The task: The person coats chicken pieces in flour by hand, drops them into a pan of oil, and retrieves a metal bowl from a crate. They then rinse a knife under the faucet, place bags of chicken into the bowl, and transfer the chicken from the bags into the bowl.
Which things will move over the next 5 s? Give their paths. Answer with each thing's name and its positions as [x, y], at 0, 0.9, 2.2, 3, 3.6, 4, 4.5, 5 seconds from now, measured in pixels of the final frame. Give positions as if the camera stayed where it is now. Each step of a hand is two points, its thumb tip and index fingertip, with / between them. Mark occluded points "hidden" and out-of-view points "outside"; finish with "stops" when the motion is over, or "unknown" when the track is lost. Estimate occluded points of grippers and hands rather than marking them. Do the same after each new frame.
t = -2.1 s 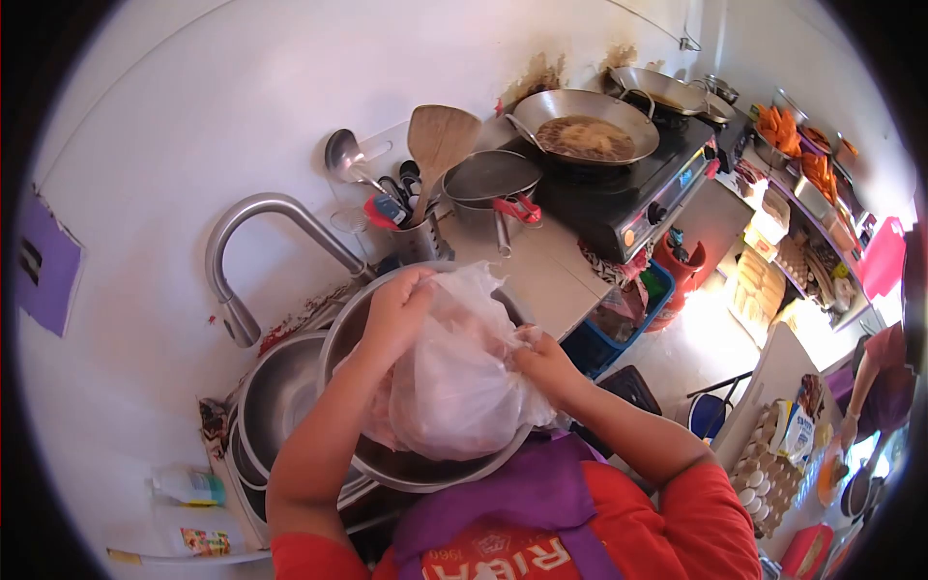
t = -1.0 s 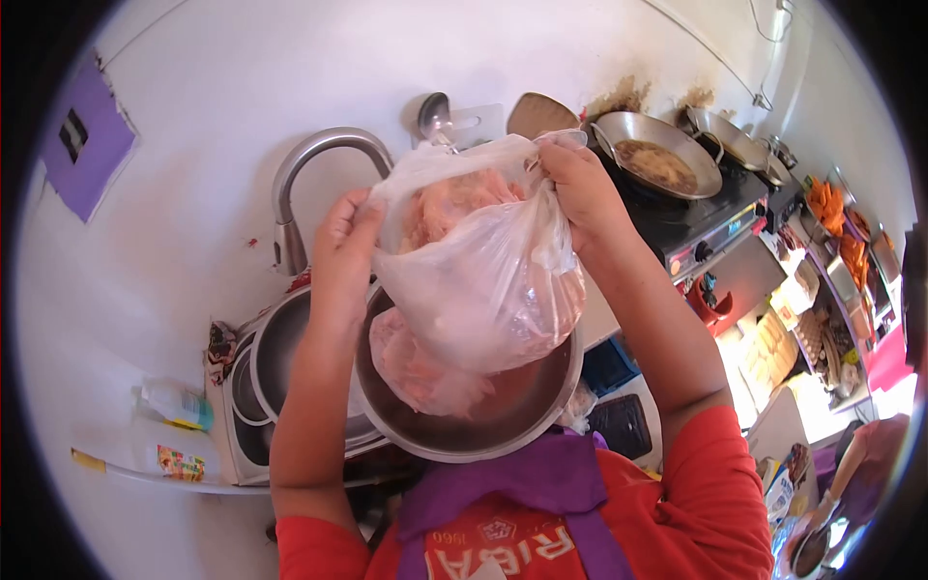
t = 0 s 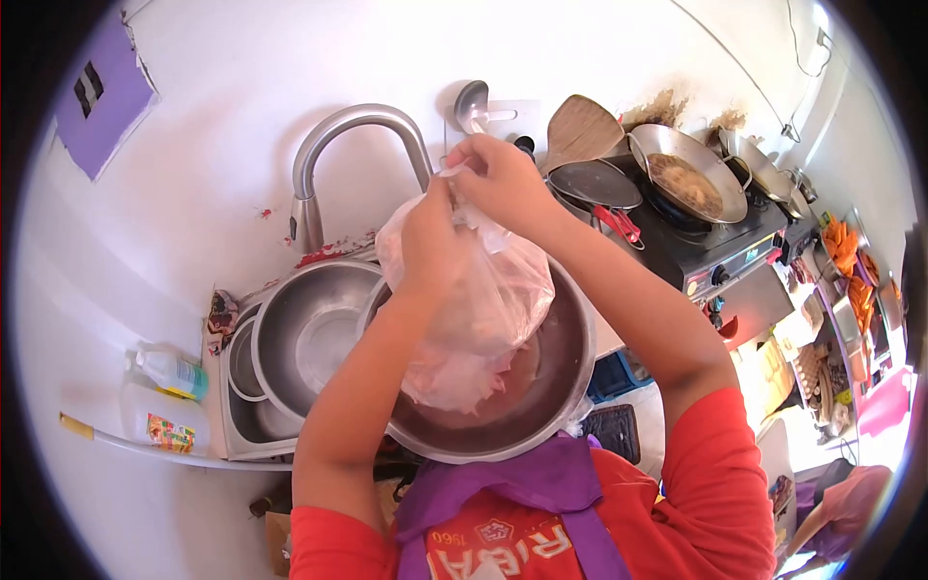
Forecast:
large white plastic bag of chicken: [481, 278] [465, 268] [506, 285] [484, 291] [479, 309] [519, 328] [503, 318] [504, 318]
left hand: [469, 217]/[454, 180] [342, 328]/[328, 309] [451, 353]/[494, 362] [500, 363]/[556, 361] [463, 299]/[524, 293] [324, 238]/[372, 223] [501, 338]/[528, 319] [327, 240]/[388, 221]
right hand: [459, 182]/[461, 165] [469, 193]/[472, 204] [558, 169]/[546, 176] [543, 170]/[521, 180] [561, 172]/[537, 174] [583, 206]/[571, 207] [581, 179]/[566, 181] [559, 215]/[541, 236]

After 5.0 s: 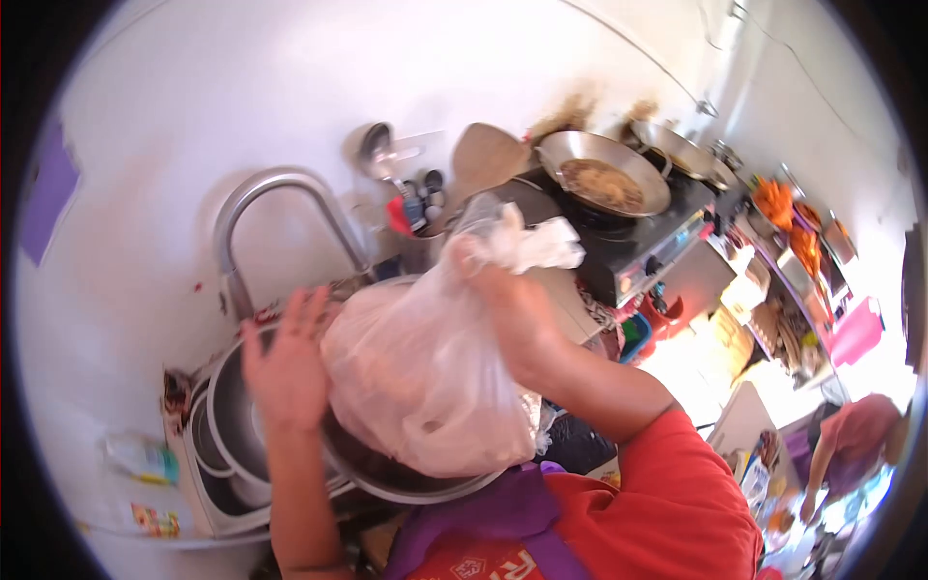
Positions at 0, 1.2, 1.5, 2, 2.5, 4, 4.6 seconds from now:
large white plastic bag of chicken: [428, 370] [578, 326] [556, 305] stops
smaller plastic bag of chicken: [391, 395] [391, 395] [391, 395] [391, 395] [390, 383] [319, 386] [274, 408]
large steel bowl: [420, 406] [427, 385] [429, 385] [426, 389] [426, 389] [392, 394] [384, 375]
left hand: [253, 318]/[306, 289] [335, 376]/[326, 356] [349, 381]/[340, 361] [449, 415]/[437, 375] [439, 414]/[438, 381] [218, 340]/[229, 340] [200, 368]/[205, 371]
right hand: [464, 259]/[451, 281] [609, 254]/[606, 251] [578, 233]/[575, 227] [543, 249]/[548, 240] [483, 382]/[470, 353] [453, 344]/[459, 333] [414, 321]/[427, 310]

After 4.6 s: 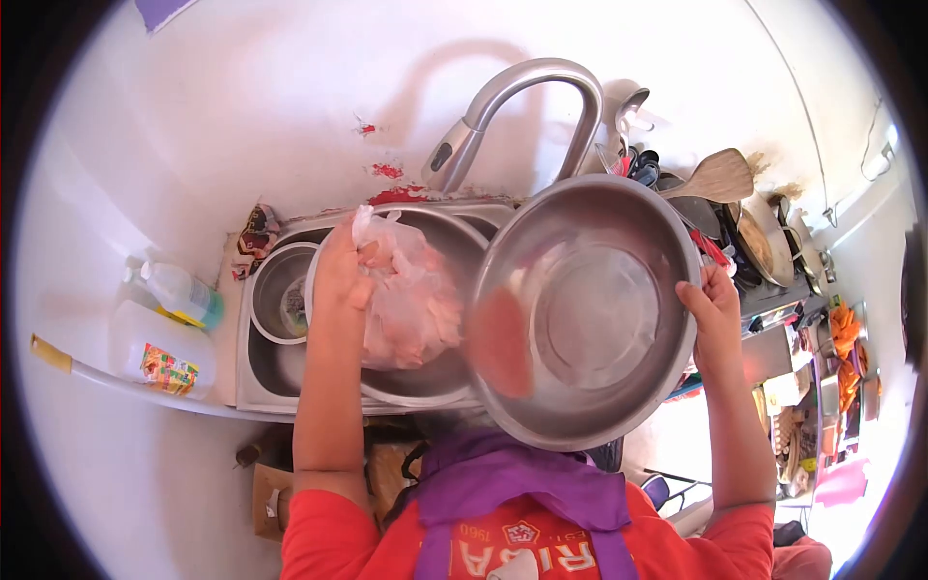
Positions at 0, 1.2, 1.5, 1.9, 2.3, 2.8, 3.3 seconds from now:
large steel bowl: [583, 313] [545, 273] [565, 278] [595, 274] [611, 309] [564, 345] [550, 347]
small steel bowl with sponge: [287, 293] [287, 293] [292, 303] [287, 319] [296, 319] [316, 321] [316, 321]
left hand: [361, 215]/[367, 221] [303, 296]/[276, 281] [279, 336]/[259, 319] [267, 342]/[258, 327] [270, 329]/[247, 324] [450, 362]/[426, 321] [490, 365]/[467, 335]
right hand: [684, 285]/[693, 281] [592, 175]/[560, 112] [645, 197]/[617, 131] [669, 200]/[650, 135] [720, 276]/[716, 225] [672, 387]/[676, 373] [696, 269]/[711, 261]

